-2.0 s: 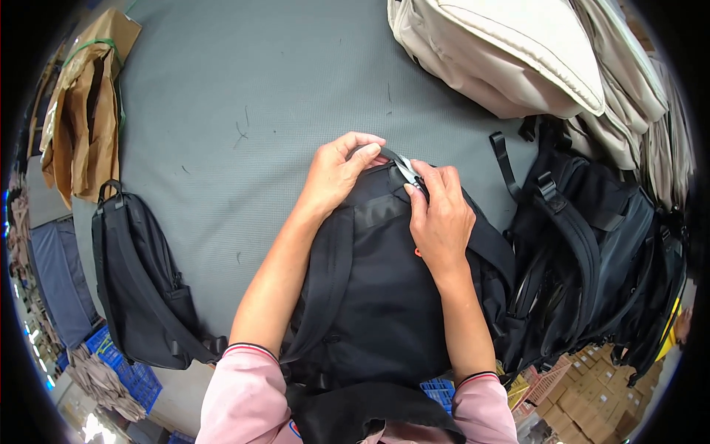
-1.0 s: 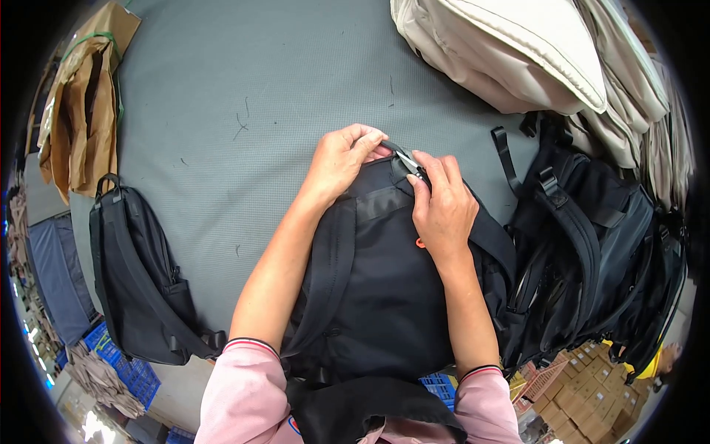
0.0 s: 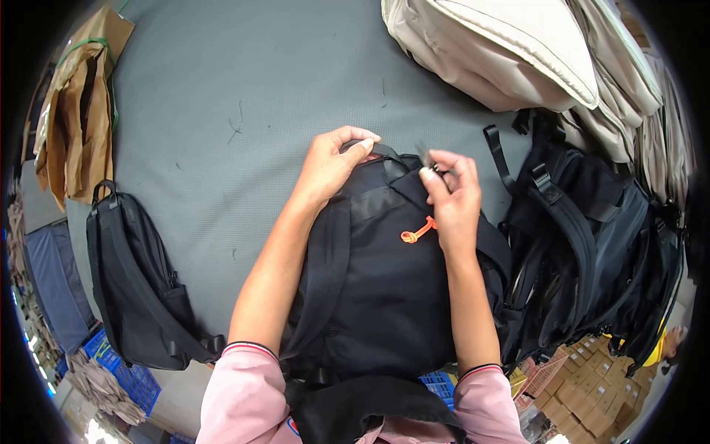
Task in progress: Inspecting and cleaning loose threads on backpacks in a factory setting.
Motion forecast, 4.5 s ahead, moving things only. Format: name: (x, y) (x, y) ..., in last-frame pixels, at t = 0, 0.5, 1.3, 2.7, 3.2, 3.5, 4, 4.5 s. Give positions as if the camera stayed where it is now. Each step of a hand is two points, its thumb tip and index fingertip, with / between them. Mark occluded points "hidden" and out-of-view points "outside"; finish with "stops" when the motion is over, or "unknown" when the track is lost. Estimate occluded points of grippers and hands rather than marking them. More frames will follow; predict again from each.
thread snips with orange cord: (433, 165) (428, 164) (421, 163) (424, 159) (421, 156) (424, 151) (449, 153) (450, 176)
left hand: (371, 140)/(377, 140) (369, 144)/(378, 139) (377, 143)/(384, 134) (400, 109)/(404, 122) (397, 103)/(406, 121) (394, 101)/(403, 119) (384, 184)/(369, 164) (382, 203)/(378, 161)

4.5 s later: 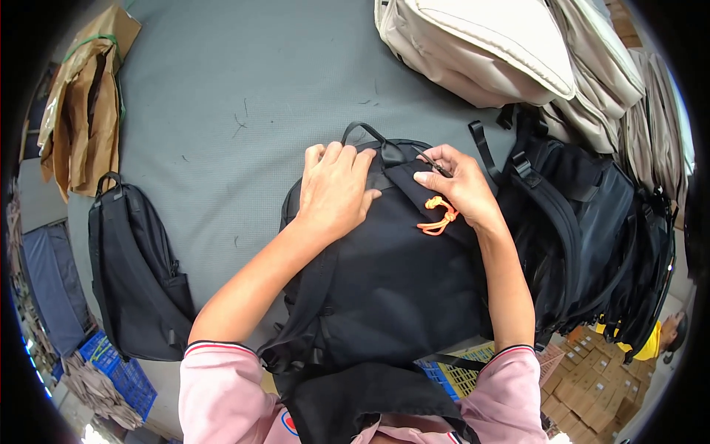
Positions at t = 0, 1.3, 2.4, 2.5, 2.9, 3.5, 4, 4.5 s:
black backpack: (388, 255) (389, 297) (392, 298) (392, 297) (397, 295) (394, 289) (391, 290) (374, 273)
thread snips with orange cord: (437, 166) (458, 247) (461, 257) (460, 254) (483, 234) (461, 270) (454, 273) (451, 202)
left hand: (376, 192)/(372, 153) (410, 234)/(404, 242) (410, 239)/(411, 235) (409, 236)/(410, 232) (406, 238)/(413, 225) (400, 252)/(411, 237) (385, 249)/(415, 227) (325, 216)/(318, 175)
right hand: (416, 178)/(422, 164) (455, 255)/(471, 241) (459, 265)/(472, 255) (455, 263)/(469, 251) (477, 233)/(489, 227) (434, 259)/(459, 261) (426, 262)/(451, 264) (428, 193)/(442, 194)

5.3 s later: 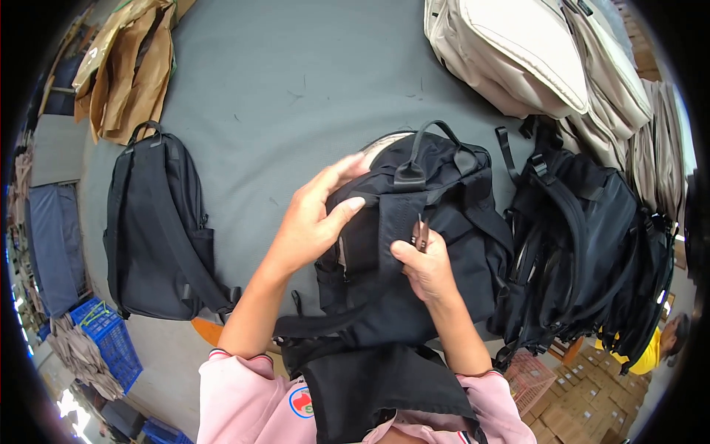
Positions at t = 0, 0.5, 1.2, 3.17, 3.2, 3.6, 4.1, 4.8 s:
black backpack: (408, 242) (399, 229) (395, 229) (399, 263) (401, 266) (423, 261) (421, 244) (422, 256)
thread snips with orange cord: (419, 235) (434, 255) (354, 173) (408, 250) (410, 254) (465, 311) (428, 322) (431, 332)
left hand: (362, 204)/(358, 150) (396, 83)/(395, 60) (265, 214)/(281, 220) (385, 324)/(360, 311) (388, 333)/(358, 316) (410, 355)/(401, 324) (399, 330)/(399, 314) (406, 343)/(401, 316)
right hand: (390, 245)/(386, 222) (395, 252)/(403, 238) (330, 184)/(330, 184) (383, 264)/(393, 266) (384, 269)/(393, 269) (436, 311)/(433, 296) (425, 318)/(427, 322) (423, 334)/(440, 324)

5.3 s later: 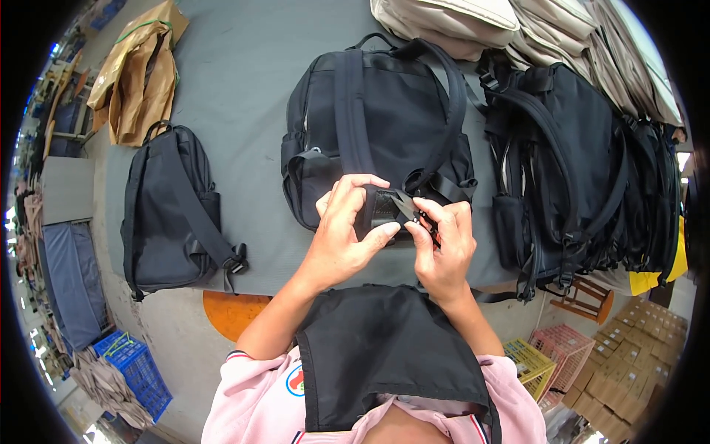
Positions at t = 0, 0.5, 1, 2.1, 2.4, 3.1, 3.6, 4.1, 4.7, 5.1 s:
black backpack: (377, 133) (377, 134) (378, 135) (378, 135) (372, 133) (366, 141) (369, 136) (367, 135) (367, 135) (360, 140)
thread snips with orange cord: (416, 215) (418, 219) (415, 221) (406, 219) (423, 221) (384, 191) (389, 197) (395, 203) (390, 204) (393, 199)
left hand: (394, 231)/(383, 203) (393, 234)/(384, 207) (395, 235)/(379, 212) (392, 240)/(376, 215) (355, 227)/(347, 217) (369, 260)/(355, 238) (359, 216)/(355, 194) (363, 215)/(360, 190) (360, 216)/(361, 192) (349, 218)/(352, 194)
right hand: (409, 221)/(420, 200) (411, 225)/(418, 205) (411, 228)/(419, 208) (404, 225)/(410, 211) (401, 228)/(405, 209) (357, 189)/(369, 174) (394, 199)/(389, 197) (389, 210)/(394, 189) (386, 213)/(389, 191) (388, 205)/(391, 189)

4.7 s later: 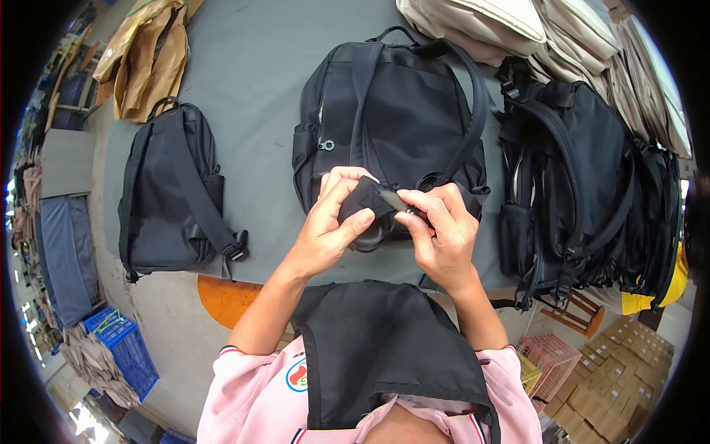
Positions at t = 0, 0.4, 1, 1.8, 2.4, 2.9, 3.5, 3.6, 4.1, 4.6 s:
black backpack: (388, 133) (381, 137) (387, 142) (394, 142) stops
thread snips with orange cord: (406, 206) (409, 201) (417, 196) (449, 246) (440, 246) (433, 251) (439, 243) (427, 241) (417, 257) (461, 252)
left hand: (375, 216)/(376, 191) (364, 217)/(367, 192) (457, 112)/(452, 95) (410, 230)/(410, 215) (405, 247)/(408, 233) (402, 248)/(404, 233) (408, 249)/(410, 232) (415, 227)/(413, 230) (410, 216)/(421, 217) (419, 222)/(427, 211)
right hand: (400, 214)/(407, 193) (403, 207)/(409, 191) (395, 193)/(404, 197) (436, 246)/(453, 225) (431, 249)/(442, 233) (429, 253)/(437, 239) (412, 247)/(419, 244) (407, 249)/(413, 250) (411, 258)/(412, 239) (433, 256)/(435, 254)

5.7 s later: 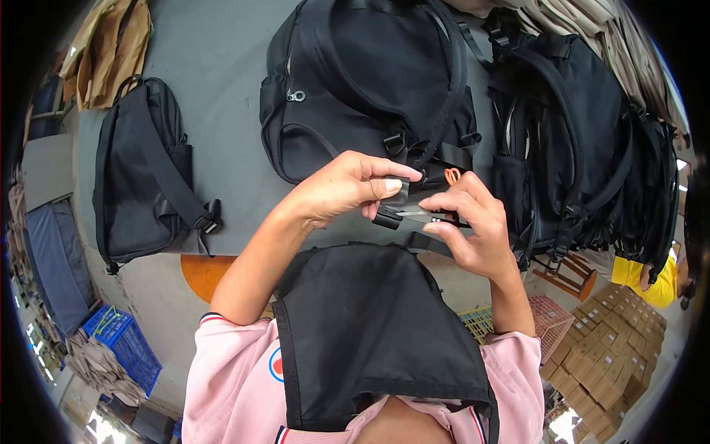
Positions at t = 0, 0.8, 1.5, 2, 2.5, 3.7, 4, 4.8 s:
black backpack: (366, 89) (356, 88) (364, 90) (337, 106) (337, 107) (357, 125) (359, 123) (366, 121)
thread snips with orange cord: (434, 218) (445, 203) (443, 208) (441, 213) (437, 205) (444, 213) (494, 214) (496, 217)
left hand: (401, 187)/(416, 177) (380, 231)/(399, 211) (320, 124)/(346, 140) (367, 173)/(385, 172) (385, 218)/(378, 189) (422, 216)/(417, 220) (424, 211)/(424, 213) (429, 209)/(431, 209)
right hand: (427, 225)/(431, 204) (431, 218)/(434, 191) (382, 177)/(378, 178) (413, 196)/(435, 163) (407, 191)/(418, 180) (452, 221)/(457, 207) (470, 209)/(475, 206) (473, 208)/(479, 207)

